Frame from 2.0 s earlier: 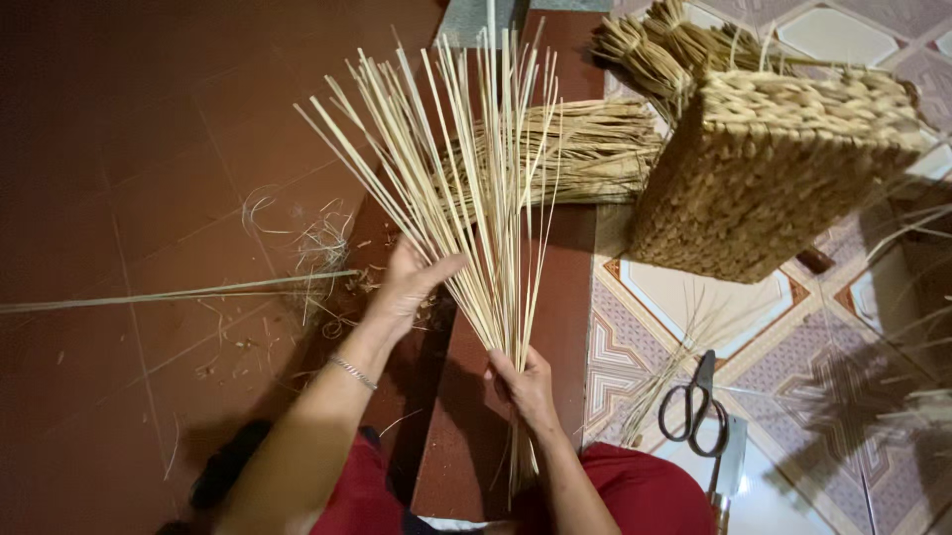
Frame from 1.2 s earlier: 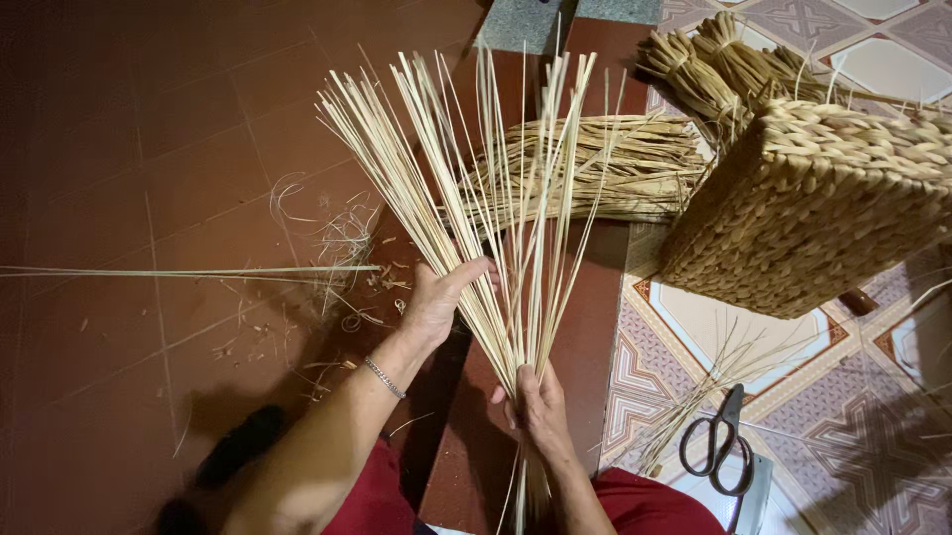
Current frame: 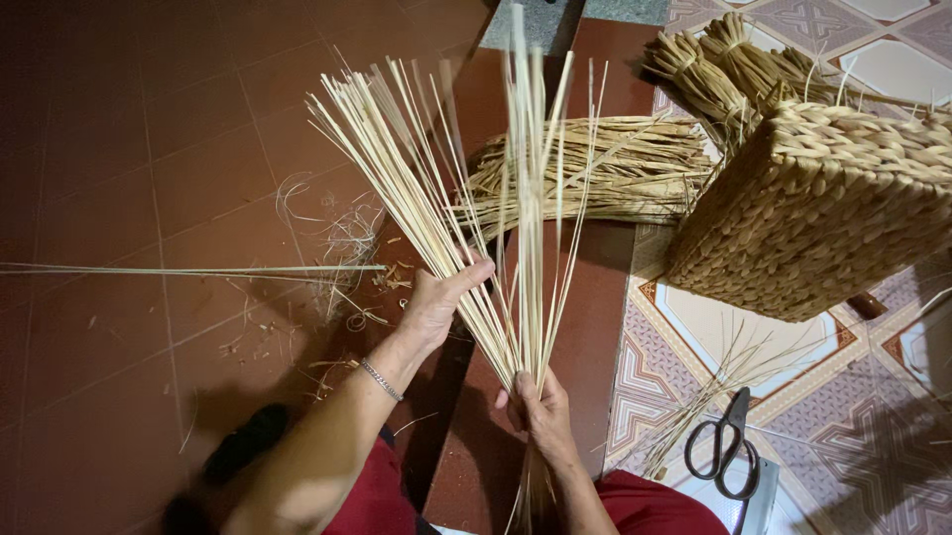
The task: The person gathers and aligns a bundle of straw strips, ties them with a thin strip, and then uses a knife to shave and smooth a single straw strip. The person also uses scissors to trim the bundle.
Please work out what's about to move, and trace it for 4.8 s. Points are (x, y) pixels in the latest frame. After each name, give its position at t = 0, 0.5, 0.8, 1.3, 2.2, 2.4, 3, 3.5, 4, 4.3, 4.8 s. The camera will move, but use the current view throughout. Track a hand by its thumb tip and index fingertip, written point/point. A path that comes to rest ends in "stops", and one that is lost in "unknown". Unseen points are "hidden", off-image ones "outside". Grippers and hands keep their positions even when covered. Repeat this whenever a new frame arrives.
bundle of pale straw strips: (498, 297) (499, 292) (499, 291) (501, 291) (496, 278) (496, 273) (498, 263) (511, 257) (529, 244) stops
left hand: (490, 269)/(483, 260) (486, 257)/(484, 254) (490, 256)/(486, 253) (489, 256)/(486, 251) (479, 249)/(471, 244) (477, 244)/(470, 234) (487, 228)/(486, 218) (491, 224)/(483, 207) (502, 228)/(495, 204) (498, 222)/(492, 213) (493, 220)/(485, 217)
right hand: (526, 372)/(512, 369) (530, 366)/(515, 364) (531, 365)/(517, 364) (531, 364)/(517, 361) (525, 355)/(515, 353) (522, 351)/(515, 350) (530, 339)/(518, 338) (531, 337)/(526, 326) (543, 326)/(535, 321) (546, 323)/(538, 323) (547, 319)/(536, 326)

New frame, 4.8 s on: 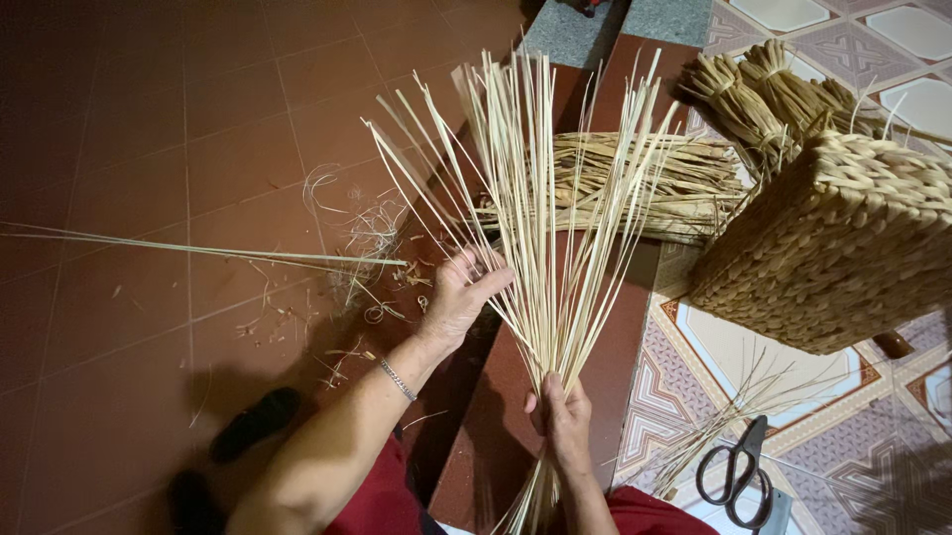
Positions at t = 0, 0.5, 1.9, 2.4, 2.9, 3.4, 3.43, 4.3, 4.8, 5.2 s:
left hand: (510, 274)/(502, 269) (506, 268)/(503, 257) (544, 279)/(545, 265) (543, 288)/(550, 259) (561, 312)/(562, 301) (555, 303)/(559, 291) (554, 303)/(558, 291) (545, 314)/(552, 291) (544, 313)/(551, 306) (544, 314)/(546, 313)
right hand: (555, 373)/(543, 378) (557, 368)/(544, 371) (567, 368)/(561, 359) (568, 378)/(559, 370) (554, 389)/(538, 389) (564, 391)/(542, 392) (563, 391)/(542, 392) (559, 388)/(542, 382) (556, 385)/(541, 381) (550, 386)/(535, 383)

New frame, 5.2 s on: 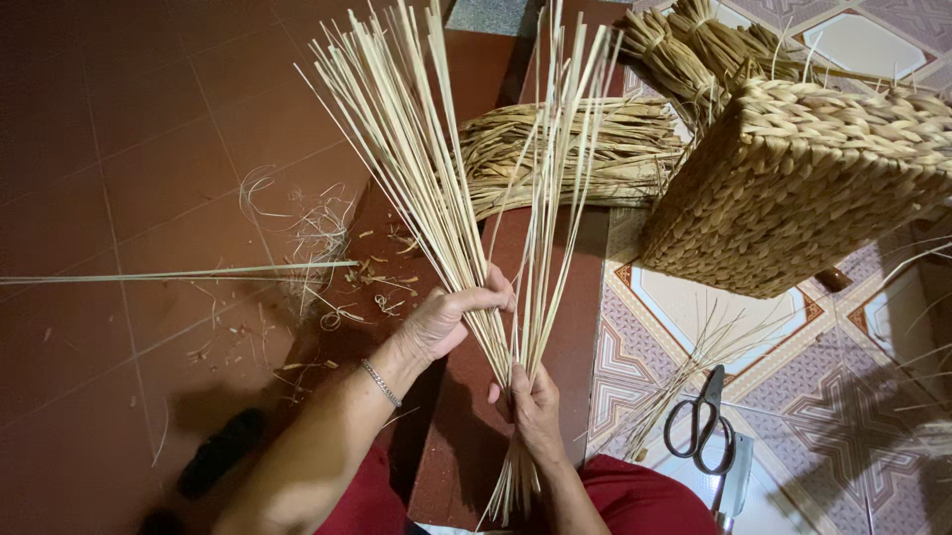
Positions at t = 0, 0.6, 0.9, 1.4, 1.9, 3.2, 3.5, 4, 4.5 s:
bundle of pale straw strips: (494, 265) (503, 260) (511, 257) (545, 269) (518, 270) (539, 267) (550, 272) stops
long single straw strip: hidden hidden hidden hidden (416, 225) (455, 194) (471, 214) (486, 229) (483, 222)
thin straw sliver: hidden hidden (415, 214) (439, 212) (330, 164) hidden hidden hidden hidden
left hand: (501, 298)/(502, 297) (497, 317)/(508, 270) (457, 262)/(472, 264) (468, 256)/(466, 240) (384, 205)/(343, 171) (491, 250)/(489, 247) (487, 246)/(498, 241) stops
right hand: (519, 365)/(505, 364) (528, 361)/(510, 361) (531, 361)/(513, 359) (520, 354)/(507, 343) (511, 341)/(500, 320) (515, 342)/(515, 347) (518, 341)/(517, 342) stops

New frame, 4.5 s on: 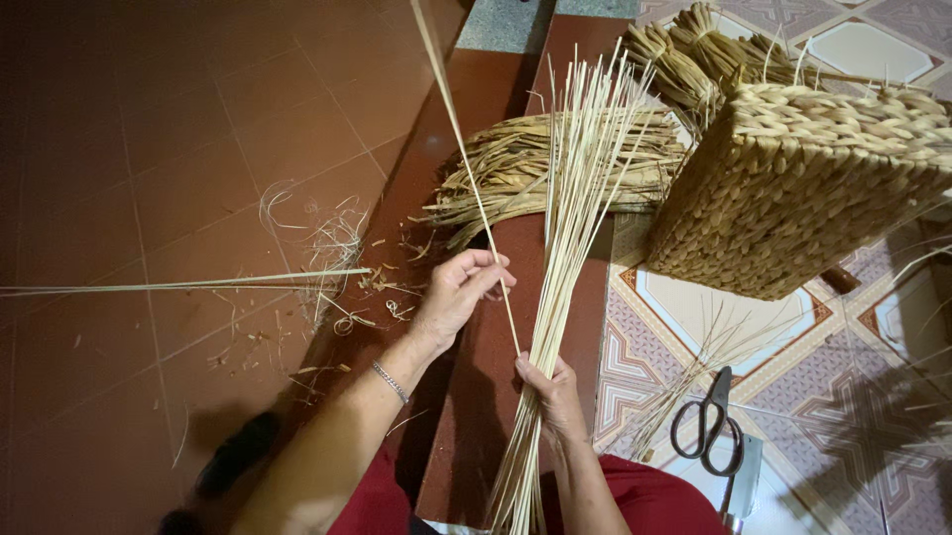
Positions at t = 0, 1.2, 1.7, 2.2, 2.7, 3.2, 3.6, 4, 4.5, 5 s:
bundle of pale straw strips: (558, 290) (564, 306) (550, 321) (546, 340) (556, 355) (555, 363) (548, 362) (543, 362) (537, 359) (477, 327)
long single straw strip: (489, 238) (470, 240) (520, 312) (519, 344) hidden hidden hidden hidden hidden hidden
left hand: (497, 270)/(505, 266) (476, 289)/(484, 286) (512, 345)/(520, 319) (519, 357)/(521, 354) (497, 441)/(485, 444) (450, 485)/(453, 496) (456, 495)/(452, 494) (462, 500)/(460, 514) (415, 444)/(411, 400) (502, 338)/(506, 298)
right hand: (520, 362)/(521, 358) (530, 350)/(525, 352) (524, 358)/(514, 351) (526, 364)/(515, 355) (536, 373)/(533, 358) (537, 369)/(532, 361) (531, 376)/(525, 368) (520, 382)/(518, 377) (509, 391)/(505, 377) (465, 423)/(462, 410)

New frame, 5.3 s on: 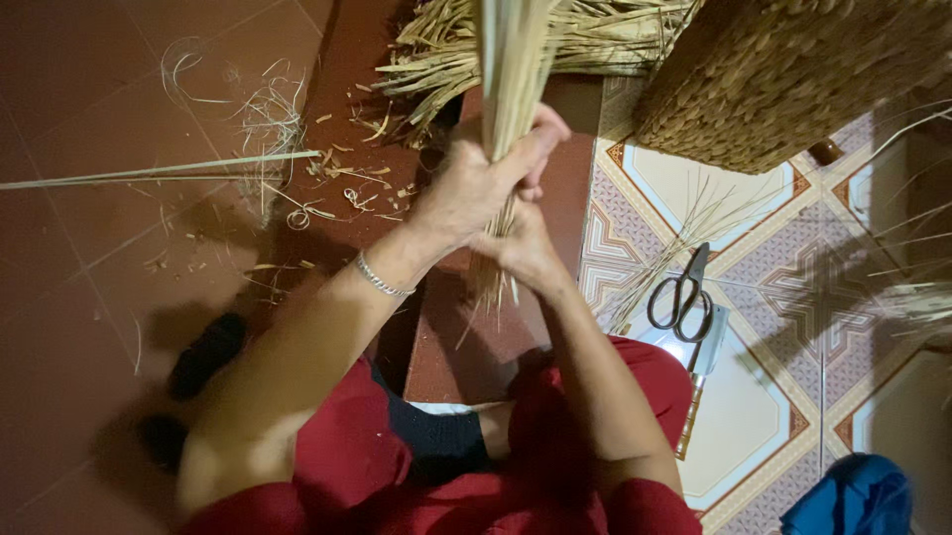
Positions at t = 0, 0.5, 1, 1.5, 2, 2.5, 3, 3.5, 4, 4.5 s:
bundle of pale straw strips: (506, 141) (555, 126) (550, 116) (540, 115) (483, 150) (591, 148) (590, 141) (610, 146) (621, 157) (637, 176)
curled tan tying strip: (299, 217) (299, 217) (299, 217) (299, 217) (299, 217) (299, 217) (305, 219) (433, 177) (536, 205) (517, 196)
left hand: (552, 144)/(562, 141) (611, 169)/(615, 122) (609, 117)/(612, 110) (583, 121)/(571, 164) (505, 123)/(486, 48) (283, 206)/(291, 207) (325, 235)/(307, 218) (427, 173)/(431, 161) (540, 200)/(540, 191) (453, 127)/(446, 111)
right hand: (460, 236)/(466, 201) (554, 150)/(534, 126) (505, 193)/(502, 170) (491, 219)/(497, 180) (468, 213)/(459, 197) (575, 214)/(561, 217) (567, 211)/(552, 216) (564, 232)/(555, 210) (564, 253)/(552, 247) (571, 251)/(570, 265)

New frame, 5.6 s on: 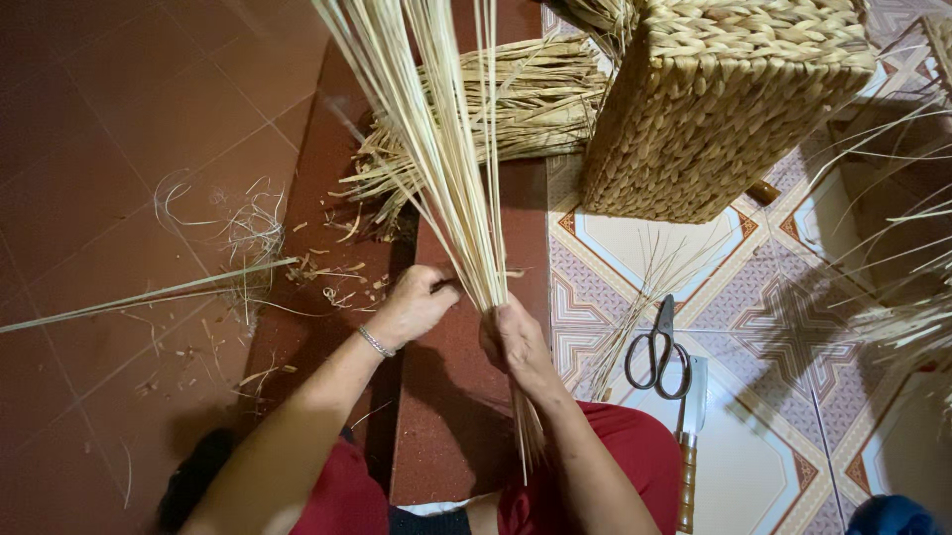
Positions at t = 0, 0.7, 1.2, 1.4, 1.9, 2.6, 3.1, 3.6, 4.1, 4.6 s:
bundle of pale straw strips: (476, 245) (487, 246) (442, 217) (405, 225) (378, 254) (471, 241) (473, 240) (509, 239) (494, 246) (520, 245)
curled tan tying strip: (469, 279) (474, 281) (506, 285) (484, 290) (463, 309) (492, 283) (498, 280) (514, 287) (515, 288) (515, 297)
left hand: (455, 290)/(460, 289) (446, 294)/(432, 297) (482, 284)/(482, 285) (475, 278)/(464, 269) (437, 282)/(430, 264) (437, 266)/(429, 244) (479, 281)/(470, 290) (501, 282)/(496, 286) (488, 280)/(480, 284) (488, 280)/(485, 281)
right hand: (504, 308)/(476, 297) (499, 299)/(504, 265) (476, 310)/(476, 287) (456, 318)/(458, 289) (434, 330)/(443, 304) (497, 302)/(476, 274) (489, 298)/(483, 266) (496, 302)/(501, 270) (489, 302)/(498, 270) (520, 303)/(514, 303)

